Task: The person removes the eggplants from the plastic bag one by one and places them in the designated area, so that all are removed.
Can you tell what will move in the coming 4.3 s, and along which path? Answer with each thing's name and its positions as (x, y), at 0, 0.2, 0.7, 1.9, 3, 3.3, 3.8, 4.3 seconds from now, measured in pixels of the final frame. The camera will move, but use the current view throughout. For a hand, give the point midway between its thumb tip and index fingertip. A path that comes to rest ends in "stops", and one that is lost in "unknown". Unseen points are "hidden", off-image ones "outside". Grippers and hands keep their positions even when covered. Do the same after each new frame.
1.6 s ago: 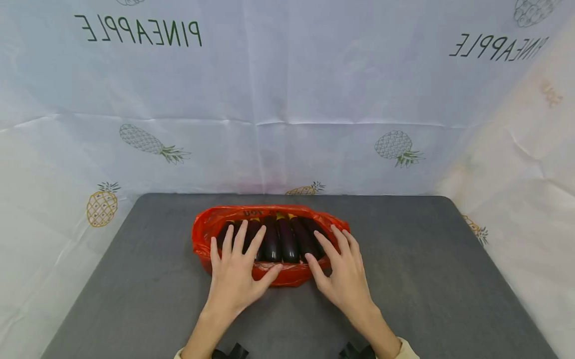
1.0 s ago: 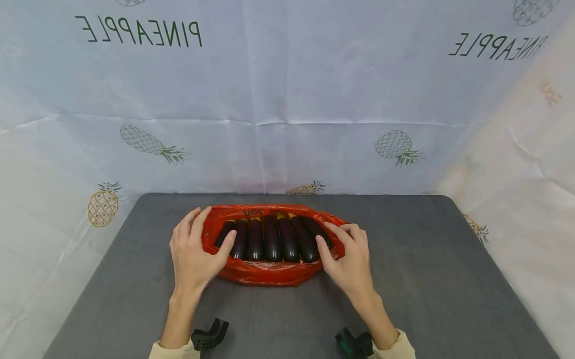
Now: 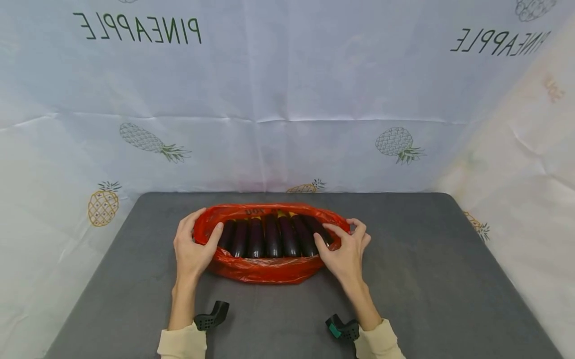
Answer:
dark purple eggplant: (317, 229) (317, 229) (319, 233) (321, 233) (316, 229) (320, 230) (323, 232) (335, 240)
right hand: (320, 233) (321, 233) (323, 238) (325, 245) (323, 239) (327, 241) (332, 245) (348, 255)

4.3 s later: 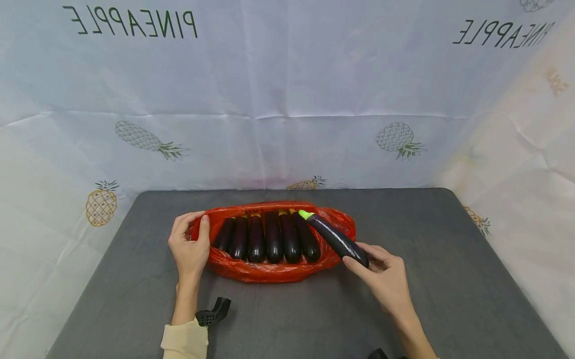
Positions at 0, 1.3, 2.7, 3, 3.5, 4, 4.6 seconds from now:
dark purple eggplant: (336, 238) (368, 231) (364, 235) (357, 238) (358, 237) stops
right hand: (350, 252) (378, 245) (367, 249) (369, 245) (360, 248) (366, 246) (367, 246)

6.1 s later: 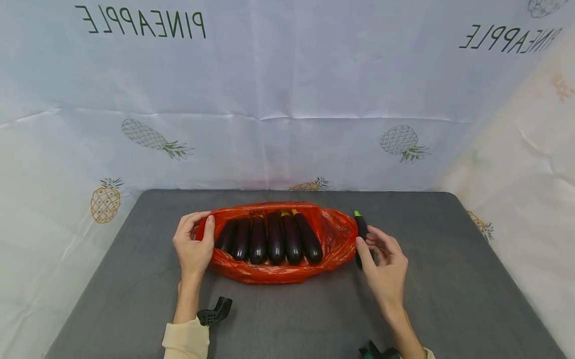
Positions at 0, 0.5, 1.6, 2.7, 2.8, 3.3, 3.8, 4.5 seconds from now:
right hand: (365, 238) (329, 228) (302, 234) (310, 236) (310, 237) stops

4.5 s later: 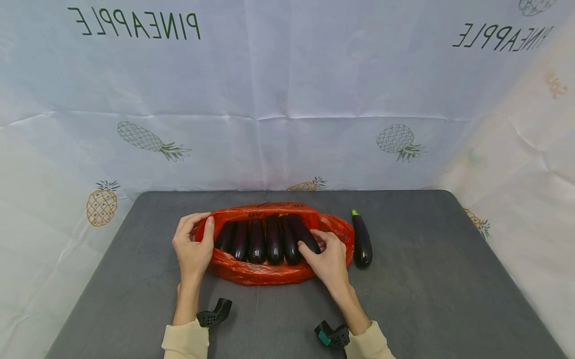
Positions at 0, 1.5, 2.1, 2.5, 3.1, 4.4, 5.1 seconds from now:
dark purple eggplant: (304, 234) (299, 239) (326, 220) (357, 214) (384, 218) (383, 229) (379, 234)
right hand: (304, 239) (301, 248) (332, 231) (363, 223) (392, 224) (390, 235) (385, 240)

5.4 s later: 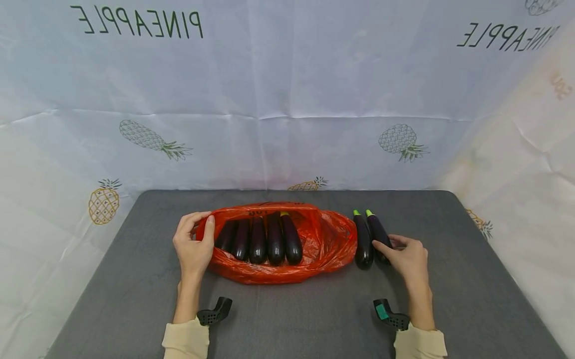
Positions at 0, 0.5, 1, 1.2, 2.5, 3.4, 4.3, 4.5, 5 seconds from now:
right hand: (386, 243) (385, 243) (387, 241) (386, 241) (386, 239) (392, 221) (355, 221) (345, 224) (323, 232)

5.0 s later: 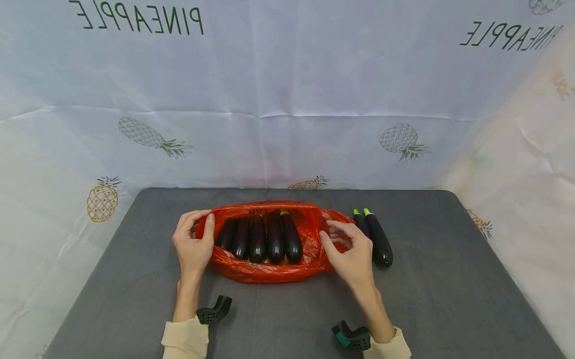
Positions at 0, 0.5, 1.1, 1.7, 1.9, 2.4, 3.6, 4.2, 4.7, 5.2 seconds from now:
right hand: (324, 232) (295, 239) (289, 232) (291, 232) (290, 233) (290, 235) (290, 240) (292, 239) (291, 242) (285, 249)

